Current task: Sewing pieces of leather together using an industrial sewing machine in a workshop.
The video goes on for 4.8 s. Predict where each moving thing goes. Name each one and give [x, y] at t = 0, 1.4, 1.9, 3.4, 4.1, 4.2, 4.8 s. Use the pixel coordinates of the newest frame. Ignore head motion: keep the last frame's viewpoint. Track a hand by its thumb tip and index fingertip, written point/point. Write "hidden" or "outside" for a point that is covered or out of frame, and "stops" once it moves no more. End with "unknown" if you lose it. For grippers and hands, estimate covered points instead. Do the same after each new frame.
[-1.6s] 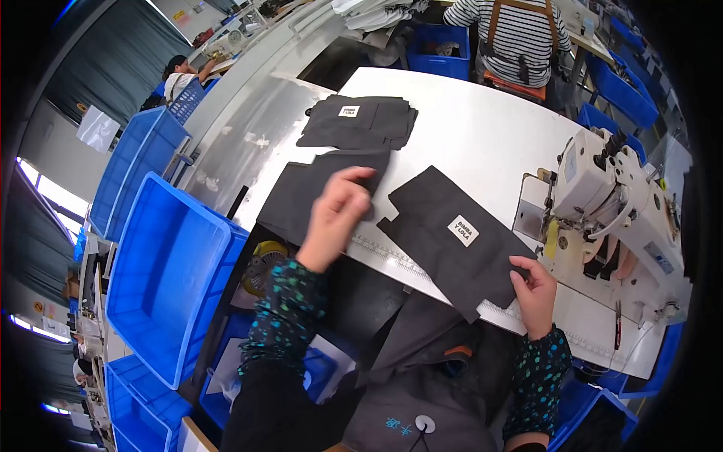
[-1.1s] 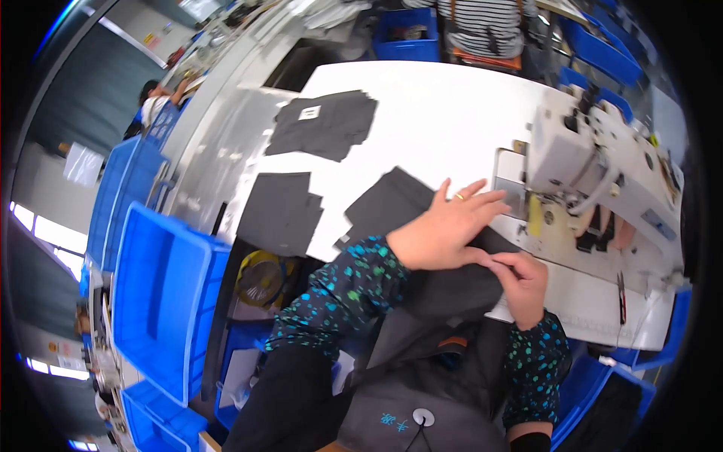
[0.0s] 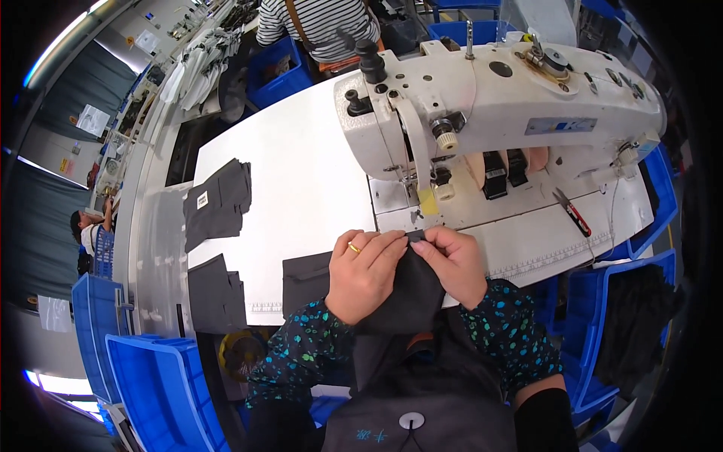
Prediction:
plain dark gray leather panel: [367, 292] [372, 296] [382, 302] [400, 308] [397, 311] [397, 311] [389, 312]
left hand: [398, 249]/[403, 238] [400, 257]/[398, 247] [386, 240]/[395, 240] [398, 266]/[393, 244] [392, 267]/[391, 255] [392, 269]/[392, 257] [362, 262]/[362, 262]
right hand: [415, 246]/[418, 248] [409, 254]/[410, 253] [403, 265]/[406, 259] [405, 257]/[406, 255] [403, 262]/[405, 259] [403, 262]/[406, 260] [411, 287]/[419, 281]

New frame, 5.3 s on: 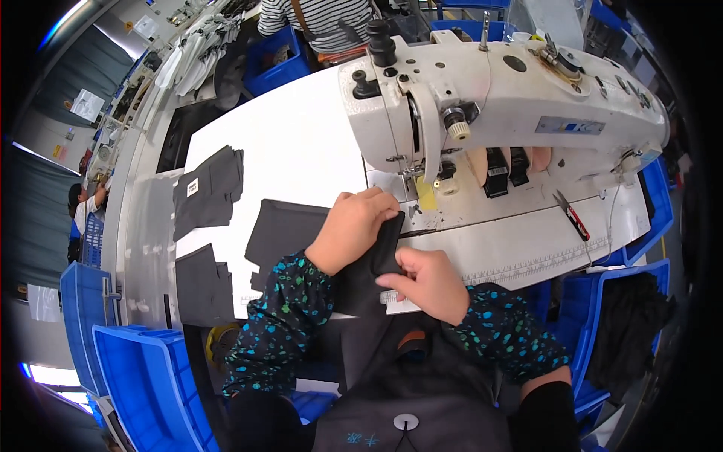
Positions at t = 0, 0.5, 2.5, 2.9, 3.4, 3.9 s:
plain dark gray leather panel: [316, 251] [327, 238] [331, 239] [338, 240] [348, 239] [348, 240]
left hand: [388, 213]/[390, 209] [401, 203]/[404, 203] [399, 205]/[393, 203] [397, 203]/[393, 198] [403, 190]/[404, 174] [402, 187]/[404, 172]
right hand: [379, 281]/[400, 279] [426, 240]/[416, 229] [432, 234]/[416, 219] [433, 229]/[419, 213] [432, 212]/[422, 206] [432, 209]/[426, 205]

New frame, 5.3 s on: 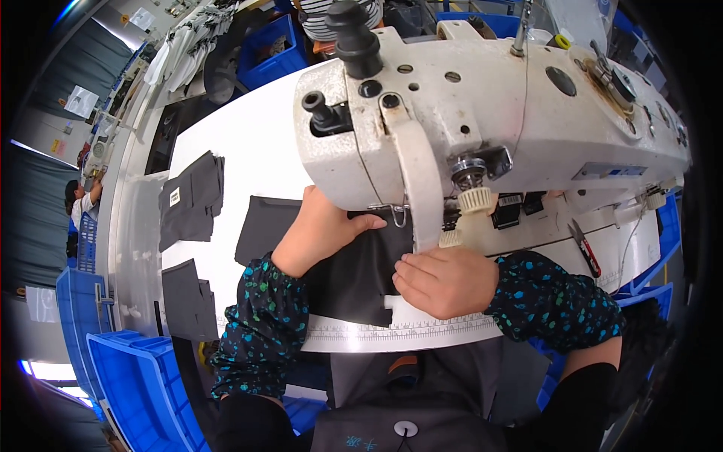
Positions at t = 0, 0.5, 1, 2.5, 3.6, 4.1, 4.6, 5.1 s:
plain dark gray leather panel: [328, 260] [314, 252] [311, 247] stops
black care label: hidden hidden hidden hidden [534, 198] [531, 199] [541, 192] [415, 286]
left hand: [381, 224]/[374, 191] [385, 257]/[400, 235] [375, 251]/[403, 226] [375, 236]/[396, 217] [407, 248]/[405, 257] [407, 248]/[406, 252] [406, 256]/[416, 252] [407, 259]/[411, 239]
right hand: [417, 289]/[405, 275] [419, 291]/[405, 277] [422, 286]/[411, 270] [481, 242]/[477, 219] [498, 244]/[503, 246] [540, 197]/[537, 179] [549, 218]/[547, 203] [420, 295]/[433, 282]

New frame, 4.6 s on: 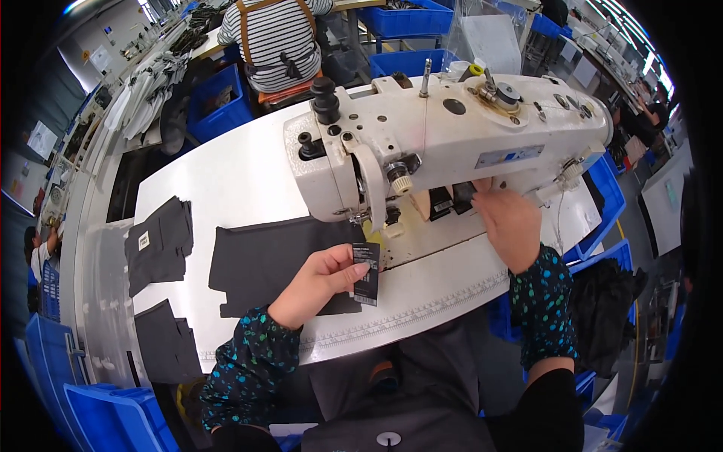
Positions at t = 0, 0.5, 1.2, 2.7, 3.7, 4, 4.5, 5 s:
plain dark gray leather panel: [282, 263] [282, 263] [282, 263] [268, 244] [260, 229] [260, 229] [256, 228] [253, 230]
dark gray leather panel with white logo patch: hidden hidden hidden [293, 291] [302, 285] [302, 285] [303, 284] [308, 287]
black care label: [366, 272] [370, 265] [354, 254] [345, 255] stops
black care label: [468, 193] [377, 288] [366, 252] hidden hidden hidden hidden hidden
left hand: [363, 266]/[372, 263] [365, 270]/[366, 253] [341, 262]/[339, 251] [339, 252]/[335, 249] [342, 245]/[334, 228] [342, 243]/[335, 224] [343, 242]/[337, 227] [334, 249]/[322, 224]
right hand: [479, 213]/[474, 201] [383, 296]/[391, 282] [374, 257]/[376, 251] [373, 295]/[371, 279] [376, 298]/[374, 281] [377, 294]/[374, 280] [378, 291]/[371, 278] [382, 265]/[364, 245]

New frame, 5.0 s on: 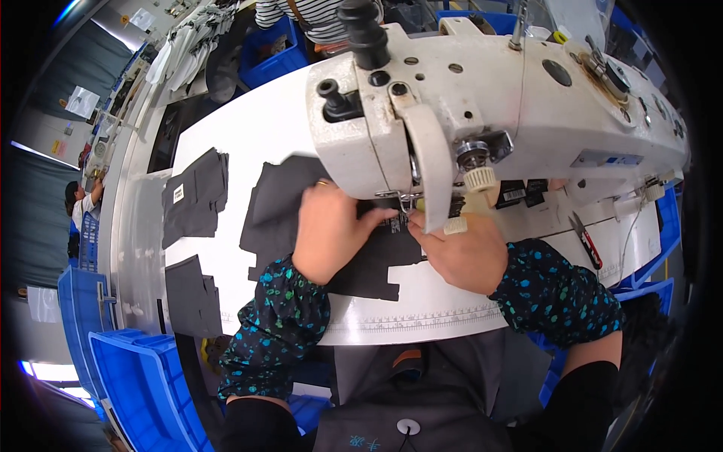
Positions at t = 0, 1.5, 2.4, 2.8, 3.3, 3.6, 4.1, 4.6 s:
plain dark gray leather panel: [288, 192] [320, 233] [312, 216] [311, 212] [307, 197] [300, 195] [338, 283] [350, 281]
left hand: [380, 220]/[370, 190] [392, 257]/[402, 234] [391, 242]/[403, 224] [385, 243]/[402, 227] [378, 220]/[394, 202] [356, 217]/[369, 199] [376, 236]/[367, 210] [389, 229]/[379, 217]
right hand: [431, 248]/[414, 221] [432, 256]/[432, 252] [430, 253]/[428, 242] [430, 244]/[438, 245] [434, 242]/[435, 234] [432, 240]/[425, 228] [424, 263]/[412, 247] [410, 277]/[402, 260]

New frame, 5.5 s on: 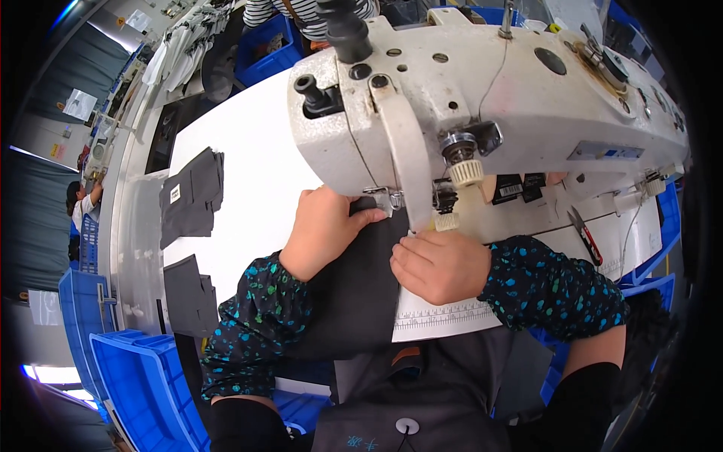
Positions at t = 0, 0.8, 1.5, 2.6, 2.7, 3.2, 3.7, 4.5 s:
plain dark gray leather panel: [348, 280] [367, 281] [366, 282] [364, 275] [362, 275] [359, 273] [359, 261] [358, 235]
left hand: [377, 218]/[366, 197] [376, 219]/[356, 215] [368, 225]/[391, 207] [346, 205]/[334, 186] [344, 202]/[332, 182] [317, 225]/[297, 194] [391, 257]/[393, 222] [380, 207]/[376, 196]
right hand: [415, 272]/[403, 259] [415, 275]/[403, 262] [419, 274]/[409, 260] [428, 317]/[418, 306] [426, 317]/[417, 308] [426, 328]/[416, 318] [425, 303]/[416, 291] [429, 280]/[420, 269]

